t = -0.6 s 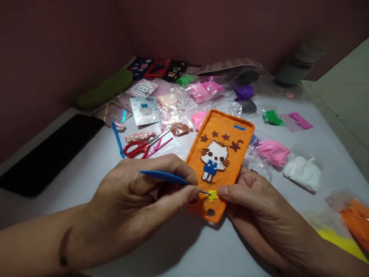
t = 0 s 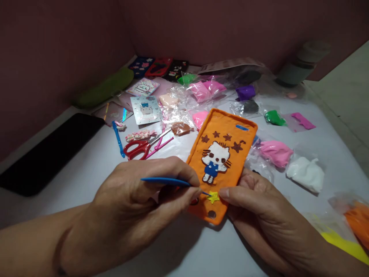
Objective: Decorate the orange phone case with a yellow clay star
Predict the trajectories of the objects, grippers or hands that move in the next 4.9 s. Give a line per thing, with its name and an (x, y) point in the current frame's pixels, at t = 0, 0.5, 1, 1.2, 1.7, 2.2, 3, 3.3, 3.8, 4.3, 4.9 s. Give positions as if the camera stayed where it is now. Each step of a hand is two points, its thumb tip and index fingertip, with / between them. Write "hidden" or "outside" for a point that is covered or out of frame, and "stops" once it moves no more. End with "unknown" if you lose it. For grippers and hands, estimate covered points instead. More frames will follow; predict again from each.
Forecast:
blue plastic sculpting tool: (176, 182) (176, 178) (175, 173) (176, 174) (176, 174) (177, 177) (176, 176) (176, 176) stops
left hand: (197, 189)/(198, 193) (199, 185)/(199, 191) (198, 187)/(200, 201) (198, 185)/(201, 201) (195, 183)/(200, 198) (197, 188)/(202, 195) (192, 188)/(202, 201) (191, 185)/(199, 197) (191, 186)/(199, 196) (192, 185)/(199, 192) (191, 185)/(199, 197)

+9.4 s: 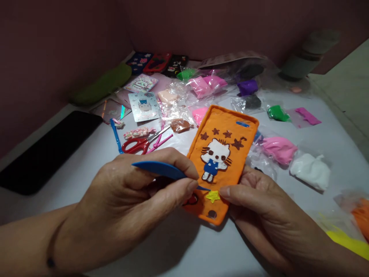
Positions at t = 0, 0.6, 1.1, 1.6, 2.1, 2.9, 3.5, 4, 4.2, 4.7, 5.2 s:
blue plastic sculpting tool: (172, 172) (171, 172) (171, 171) (172, 171) (173, 171) (173, 173) (174, 172) (174, 171) (174, 168) (169, 164) (166, 152)
left hand: (187, 182)/(201, 190) (188, 185)/(197, 191) (189, 182)/(197, 193) (190, 184)/(202, 193) (191, 184)/(204, 195) (194, 185)/(204, 191) (195, 181)/(205, 188) (189, 182)/(202, 195) (189, 181)/(202, 195) (188, 177)/(196, 195) (187, 158)/(183, 184)
right hand: (217, 188)/(205, 155) (217, 189)/(202, 154) (218, 192)/(205, 157) (218, 190)/(206, 156) (217, 193)/(207, 159) (217, 188)/(208, 155) (219, 192)/(208, 158) (218, 192)/(205, 154) (218, 193)/(206, 153) (220, 189)/(209, 145) (219, 186)/(215, 139)

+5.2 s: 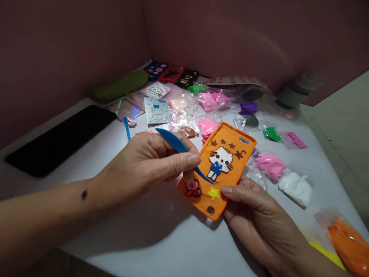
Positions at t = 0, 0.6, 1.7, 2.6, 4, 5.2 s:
orange phone case with cat design: (218, 168) (220, 168) (219, 168) (230, 160) (238, 159) (237, 160)
blue plastic sculpting tool: (183, 152) (187, 167) (189, 171) (170, 197) (175, 206) (178, 206)
left hand: (200, 159)/(194, 179) (199, 177)/(203, 186) (198, 180)/(204, 189) (189, 190)/(201, 198) (202, 205)/(209, 201) (205, 201)/(209, 198)
right hand: (221, 186)/(219, 147) (219, 185)/(212, 156) (218, 185)/(217, 149) (225, 181)/(224, 150) (228, 181)/(230, 148) (228, 180)/(229, 151)

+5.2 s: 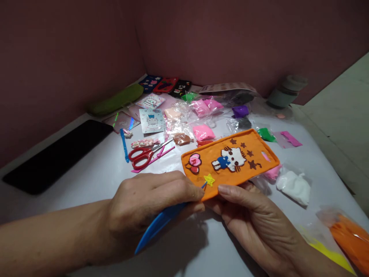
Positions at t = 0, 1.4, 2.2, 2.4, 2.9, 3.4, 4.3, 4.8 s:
blue plastic sculpting tool: (170, 214) (168, 218) (167, 215) (167, 216) (165, 217) (161, 216) stops
left hand: (197, 206)/(201, 203) (196, 210)/(199, 209) (193, 205)/(198, 208) (192, 206)/(197, 207) (193, 206)/(197, 209) (191, 204)/(197, 207) (187, 203)/(201, 206) (188, 200)/(198, 208)

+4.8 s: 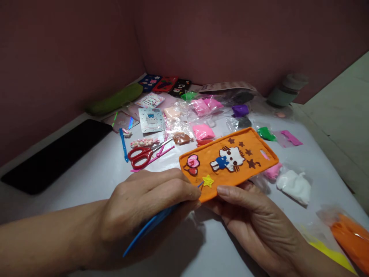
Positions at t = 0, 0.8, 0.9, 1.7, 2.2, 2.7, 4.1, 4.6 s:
left hand: (188, 200)/(198, 208) (193, 208)/(198, 211) (195, 209)/(198, 212) (193, 209)/(196, 212) (198, 208)/(191, 216) (201, 208)/(194, 216) (193, 210)/(200, 213) (192, 206)/(195, 215)

